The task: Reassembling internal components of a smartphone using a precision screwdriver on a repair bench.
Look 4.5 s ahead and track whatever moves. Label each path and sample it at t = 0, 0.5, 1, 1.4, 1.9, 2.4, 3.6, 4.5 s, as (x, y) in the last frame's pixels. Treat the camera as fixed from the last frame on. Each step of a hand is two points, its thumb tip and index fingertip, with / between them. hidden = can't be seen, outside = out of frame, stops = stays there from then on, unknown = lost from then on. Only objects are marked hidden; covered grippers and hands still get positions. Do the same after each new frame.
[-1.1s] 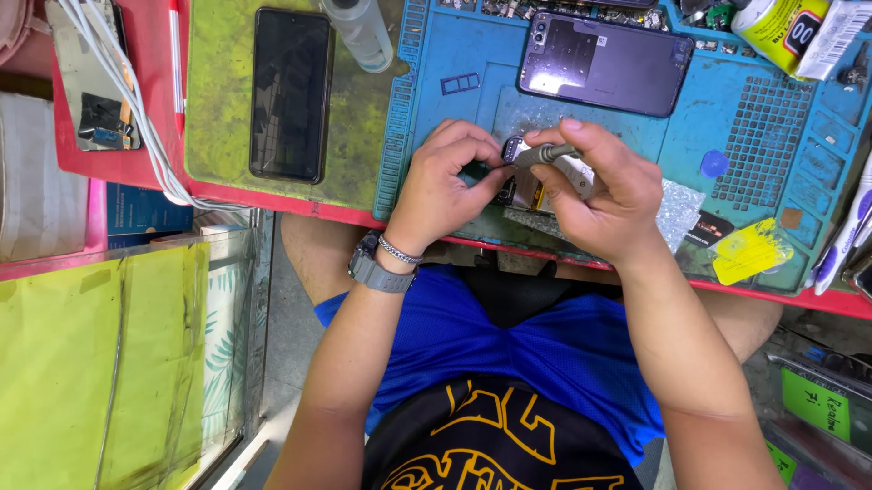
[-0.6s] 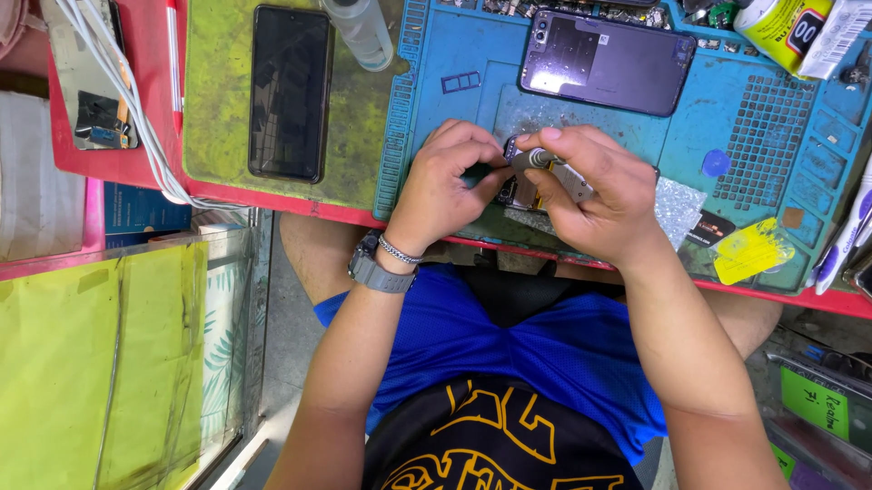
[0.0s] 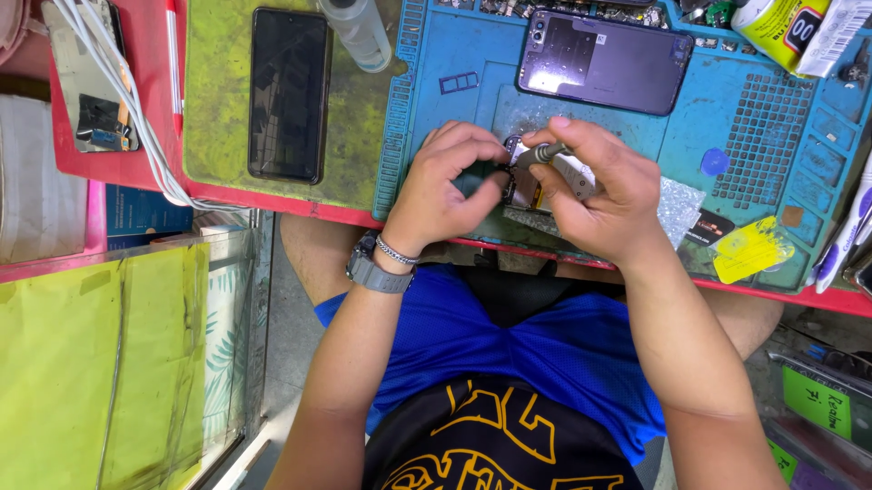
silver precision screwdriver: (538, 154) (526, 161) (503, 176) hidden hidden hidden (770, 162) (770, 162)
opened smartphone with exposed battery: (567, 181) (562, 181) (566, 180) (566, 178) (568, 179) (585, 177) (583, 188) (620, 134)
left hand: (500, 173)/(507, 165) (472, 168)/(503, 170) (476, 169)/(493, 185) (478, 167)/(495, 183) (475, 167)/(488, 185) (479, 164)/(497, 182) (510, 214)/(543, 145) (568, 179)/(568, 97)
right hand: (535, 161)/(549, 119) (518, 170)/(523, 129) (507, 177)/(490, 164) (496, 173)/(482, 169) (488, 175)/(462, 165) (487, 183)/(470, 175) (608, 232)/(628, 158) (649, 197)/(663, 146)

